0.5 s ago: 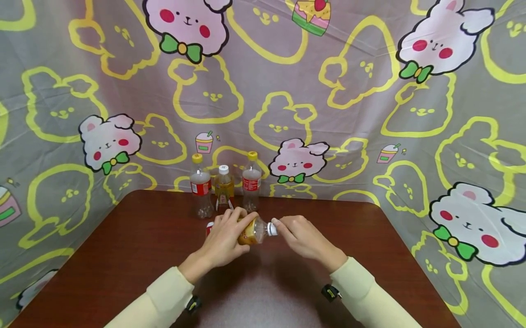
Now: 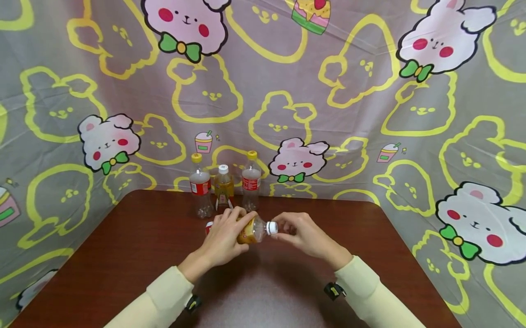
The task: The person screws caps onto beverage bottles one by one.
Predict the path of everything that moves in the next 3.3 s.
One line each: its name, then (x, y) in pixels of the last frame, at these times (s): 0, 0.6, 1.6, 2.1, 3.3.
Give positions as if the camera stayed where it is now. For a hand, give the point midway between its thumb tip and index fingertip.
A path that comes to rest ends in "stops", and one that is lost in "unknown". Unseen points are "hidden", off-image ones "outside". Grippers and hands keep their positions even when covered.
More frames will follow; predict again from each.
left hand: (254, 230) (255, 234) (256, 236) (257, 242) (257, 241)

